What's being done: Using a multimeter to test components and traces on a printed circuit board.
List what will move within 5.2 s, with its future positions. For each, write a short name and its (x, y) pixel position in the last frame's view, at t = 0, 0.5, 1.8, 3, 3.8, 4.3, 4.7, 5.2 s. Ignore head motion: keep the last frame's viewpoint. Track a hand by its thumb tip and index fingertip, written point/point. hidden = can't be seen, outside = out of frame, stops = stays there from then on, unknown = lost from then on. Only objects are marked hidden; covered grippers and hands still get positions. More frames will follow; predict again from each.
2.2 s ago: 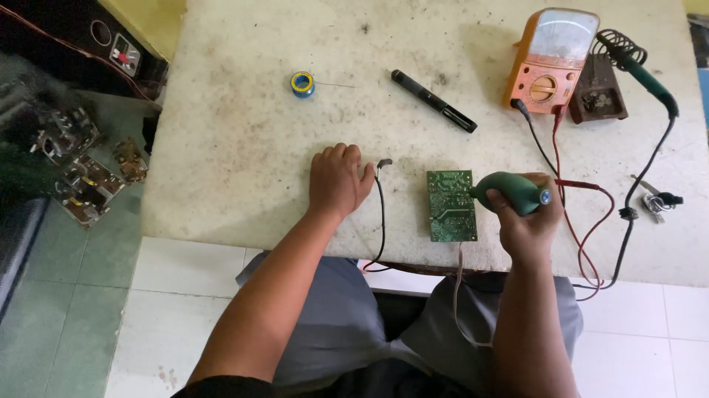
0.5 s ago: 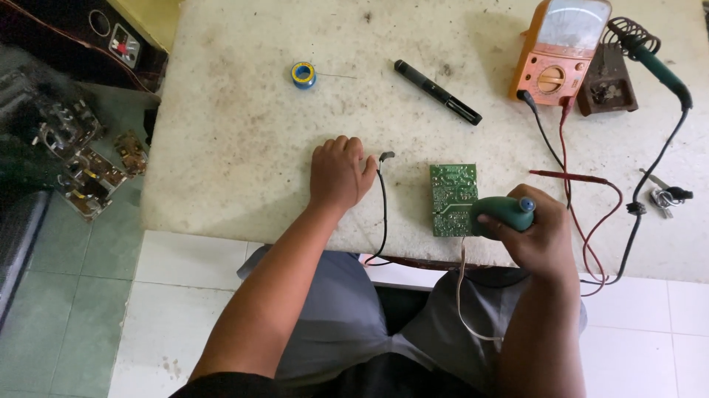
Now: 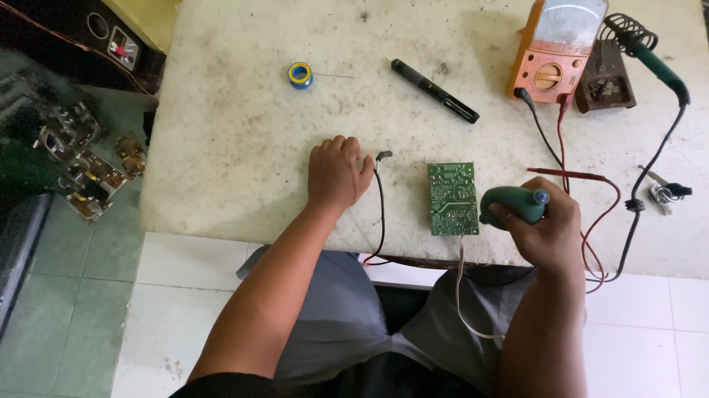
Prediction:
green rubber air blower: (513, 203) (492, 203) (496, 183) (489, 187) (512, 183) (499, 184) stops
right hand: (497, 203)/(516, 203) (467, 204)/(487, 197) (464, 195)/(504, 157) (471, 187)/(490, 184) (493, 182)/(514, 180) (480, 181)/(502, 183) (476, 185)/(501, 178) (478, 184)/(497, 185)

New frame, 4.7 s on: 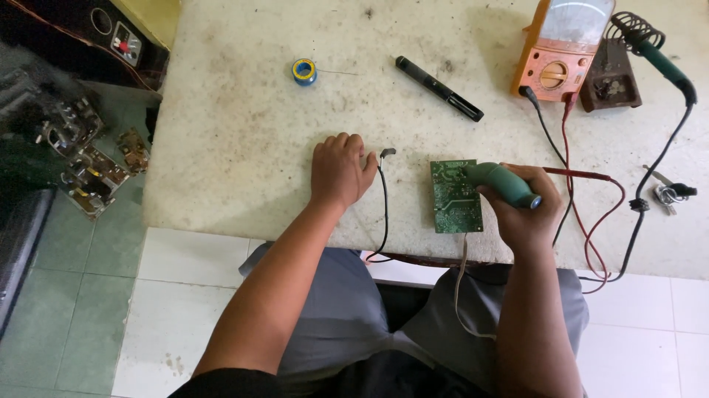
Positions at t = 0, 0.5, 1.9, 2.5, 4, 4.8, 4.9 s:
green rubber air blower: (502, 182) (501, 184) (500, 186) (513, 181) (499, 187) (501, 191) (506, 196)
right hand: (479, 183)/(505, 176) (481, 182)/(501, 183) (481, 180)/(502, 187) (492, 176)/(516, 180) (476, 187)/(498, 187) (486, 191)/(505, 192) (490, 198)/(509, 200)

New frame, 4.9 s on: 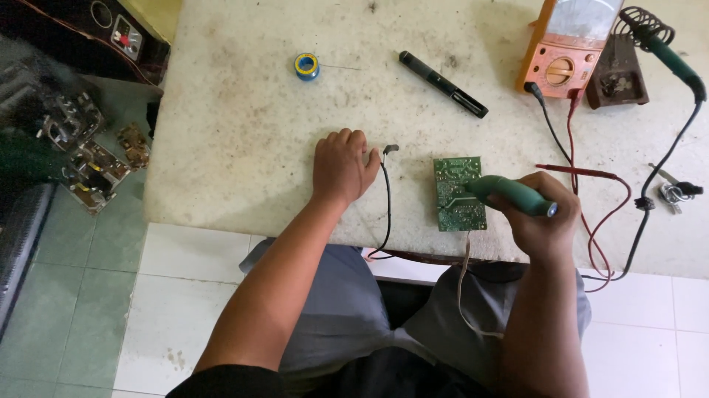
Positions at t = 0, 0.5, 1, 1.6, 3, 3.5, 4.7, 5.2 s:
green rubber air blower: (511, 193) (508, 204) (521, 209) (519, 216) (503, 205) stops
right hand: (494, 195)/(514, 198) (487, 210)/(511, 209) (499, 221)/(525, 215) (495, 231)/(513, 217) (490, 211)/(504, 206) (487, 212)/(502, 208) stops

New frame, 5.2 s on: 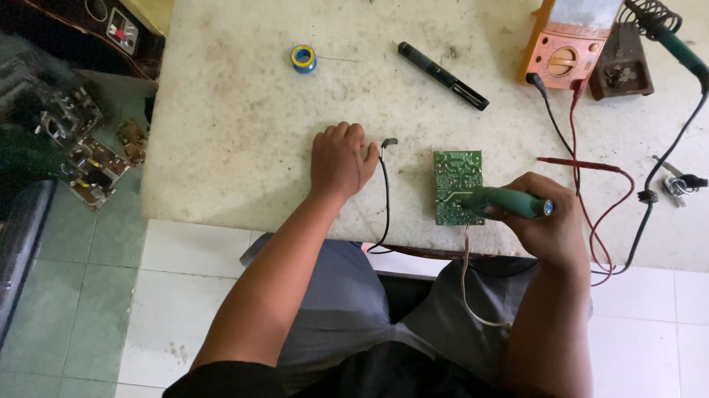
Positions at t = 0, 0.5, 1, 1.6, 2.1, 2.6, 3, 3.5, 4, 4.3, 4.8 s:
green rubber air blower: (505, 201) (505, 201) (504, 201) (503, 201) (505, 202) (502, 202) (503, 203) (502, 203) (497, 214) (497, 213) (518, 215)
right hand: (486, 210)/(502, 206) (485, 210)/(503, 204) (483, 210)/(499, 201) (481, 211)/(497, 200) (481, 214)/(500, 202) (478, 214)/(498, 200) (479, 215)/(498, 200) (479, 214)/(497, 200) (474, 225)/(490, 217) (479, 223)/(492, 218) (496, 227)/(524, 224)

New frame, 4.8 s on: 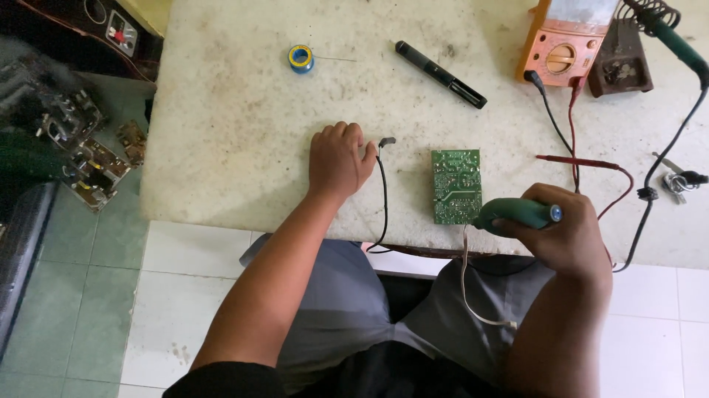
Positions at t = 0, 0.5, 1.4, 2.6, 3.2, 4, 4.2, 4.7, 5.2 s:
green rubber air blower: (516, 213) (532, 193) (541, 169) (513, 159) (534, 100) stops
green and brown circuit board: (456, 187) (456, 187) (456, 187) (456, 187) (463, 175) (471, 182) (469, 182) stops
left hand: (372, 143)/(356, 148) (372, 143)/(357, 148) (371, 143)/(357, 148) (371, 147)/(358, 149) (371, 145)/(359, 149) (372, 145)/(358, 147) (371, 145)/(359, 148) (387, 160)/(370, 145) (387, 160)/(372, 142)
right hand: (495, 225)/(522, 223) (510, 196)/(531, 183) (513, 179)/(557, 152) (494, 177)/(503, 167) (457, 216)/(462, 174) (514, 173)/(508, 175) (511, 185)/(510, 181) (524, 170)/(526, 184) (571, 159)/(575, 154)

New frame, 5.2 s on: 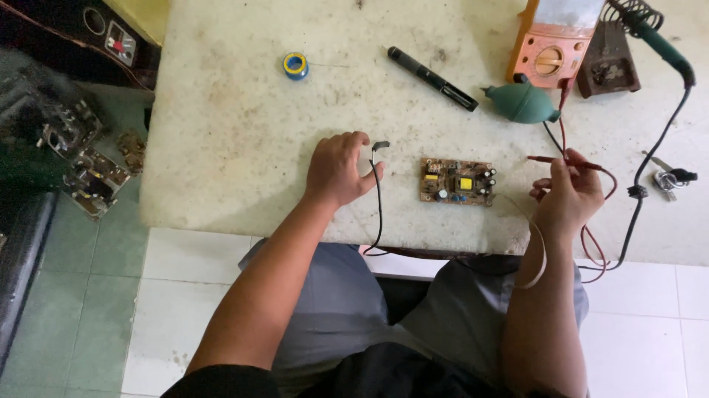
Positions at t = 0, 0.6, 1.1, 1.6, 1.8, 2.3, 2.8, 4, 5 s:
red multimeter probe: (566, 163) (536, 180) (558, 187) (490, 179) (487, 179) (478, 181) (478, 180) (480, 182) (491, 190)
black multimeter probe: (381, 145) (377, 146) (391, 160) (403, 187) (407, 188) stops
left hand: (381, 163)/(365, 146) (388, 159)/(377, 140) (396, 165)/(398, 154) (424, 185)/(422, 181) (426, 189)/(425, 184) stops
right hand: (560, 158)/(563, 154) (539, 182)/(550, 175) (571, 190)/(590, 187) (475, 175)/(483, 174) (474, 175)/(481, 176) (469, 178)/(474, 179) (468, 178)/(474, 177) (467, 179)/(472, 179) (465, 181)/(474, 182)

